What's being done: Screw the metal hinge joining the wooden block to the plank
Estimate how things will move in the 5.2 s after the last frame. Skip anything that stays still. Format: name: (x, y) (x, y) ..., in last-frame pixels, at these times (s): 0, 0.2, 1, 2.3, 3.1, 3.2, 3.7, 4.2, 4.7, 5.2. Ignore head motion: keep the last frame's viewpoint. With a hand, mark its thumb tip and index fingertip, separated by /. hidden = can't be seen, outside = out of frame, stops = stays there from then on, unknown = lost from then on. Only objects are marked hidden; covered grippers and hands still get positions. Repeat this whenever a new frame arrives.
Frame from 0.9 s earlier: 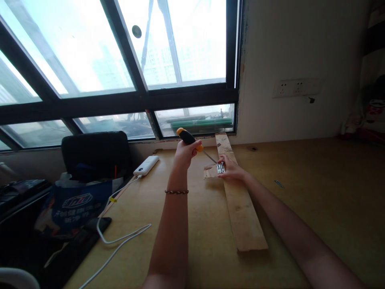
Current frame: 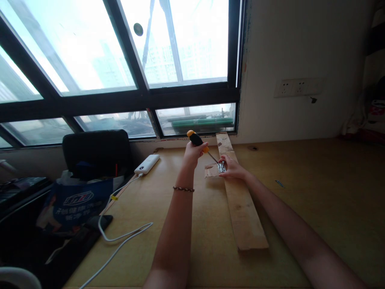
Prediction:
yellow and black screwdriver: (201, 145) (201, 145) (205, 145) (210, 145) (212, 142) (212, 143) (214, 144) (208, 149) (206, 147) (199, 140)
left hand: (209, 143)/(203, 144) (210, 144)/(204, 144) (212, 148)/(204, 142) (215, 147)/(213, 143) (218, 141)/(212, 139) (222, 144)/(213, 140) (224, 149)/(218, 144) (213, 154)/(213, 145) (211, 152)/(210, 145) (206, 140)/(200, 135)

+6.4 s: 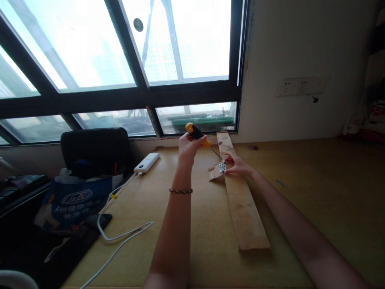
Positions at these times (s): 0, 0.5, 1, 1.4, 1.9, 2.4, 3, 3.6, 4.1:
yellow and black screwdriver: (201, 138) (204, 138) (209, 140) (210, 141) (210, 141) (214, 141) stops
left hand: (209, 136)/(201, 135) (212, 137)/(205, 136) (215, 140)/(209, 137) (217, 141)/(211, 137) (216, 142)/(210, 138) (220, 144)/(212, 136) (222, 145)/(211, 135) (219, 146)/(211, 137) (225, 146)/(211, 135)

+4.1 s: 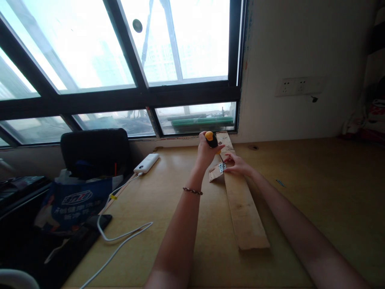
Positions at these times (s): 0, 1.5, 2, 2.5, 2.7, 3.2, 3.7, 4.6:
yellow and black screwdriver: (214, 144) (208, 145) (207, 144) (205, 144) (205, 145) (208, 148) (208, 142) (202, 191)
right hand: (225, 171)/(224, 156) (225, 171)/(224, 156) (225, 171)/(224, 156) (225, 171)/(224, 156) (225, 171)/(224, 157) (225, 171)/(224, 156) (225, 171)/(224, 156) (260, 180)/(258, 179)

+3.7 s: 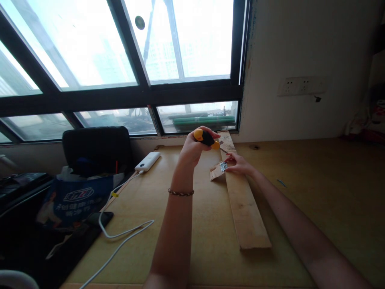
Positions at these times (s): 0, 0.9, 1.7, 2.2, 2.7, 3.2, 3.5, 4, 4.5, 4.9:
yellow and black screwdriver: (210, 140) (204, 190) (208, 194) (205, 195) (204, 195) (204, 196) (204, 202) stops
small metal screw: (284, 185) hidden hidden hidden hidden hidden (268, 181) (265, 179) (260, 172) (227, 163)
left hand: (214, 146)/(213, 136) (207, 193)/(213, 194) (211, 198)/(219, 198) (198, 200)/(213, 195) (199, 197)/(212, 194) (201, 195)/(211, 193) (214, 177)/(217, 164) (218, 176)/(214, 161) stops
right hand: (226, 170)/(225, 155) (261, 179)/(259, 179) (272, 177)/(274, 172) (277, 182)/(274, 180) (272, 181)/(268, 178) (270, 181)/(267, 180) (270, 183)/(269, 182) (267, 181)/(265, 181) (259, 173)/(259, 173) (227, 164)/(228, 163)

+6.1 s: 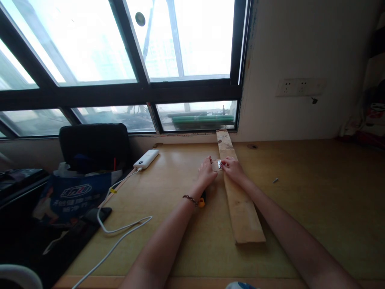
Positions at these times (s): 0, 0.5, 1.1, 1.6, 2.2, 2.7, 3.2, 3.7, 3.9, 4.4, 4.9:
small metal screw: (276, 181) (276, 181) (276, 181) (274, 180) (255, 174) (227, 161) (224, 164) (224, 167) (223, 167) hidden hidden
right hand: (222, 165)/(220, 165) (221, 168)/(220, 168) (276, 177)/(269, 175) (275, 180)/(274, 182) (257, 177)/(256, 173) (226, 162)/(227, 160) (223, 164)/(226, 165) (222, 167)/(225, 167) (223, 168)/(225, 166) (220, 173)/(221, 155) (219, 171)/(220, 154)

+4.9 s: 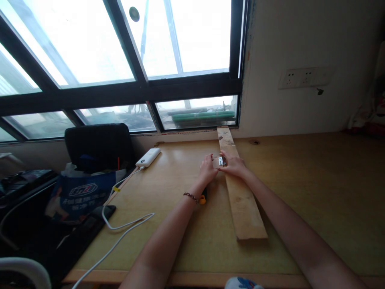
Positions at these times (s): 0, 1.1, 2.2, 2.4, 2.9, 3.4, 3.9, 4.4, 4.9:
yellow and black screwdriver: (203, 195) (203, 195) (185, 139) (189, 141) (193, 142) (195, 142) (200, 139) (206, 139) (209, 139)
left hand: (217, 168)/(213, 155) (196, 163)/(207, 158) (183, 126)/(182, 136) (193, 129)/(191, 137) (200, 130)/(197, 138) (204, 132)/(199, 138) (212, 134)/(206, 136) (217, 139)/(210, 138) (219, 140)/(208, 134)

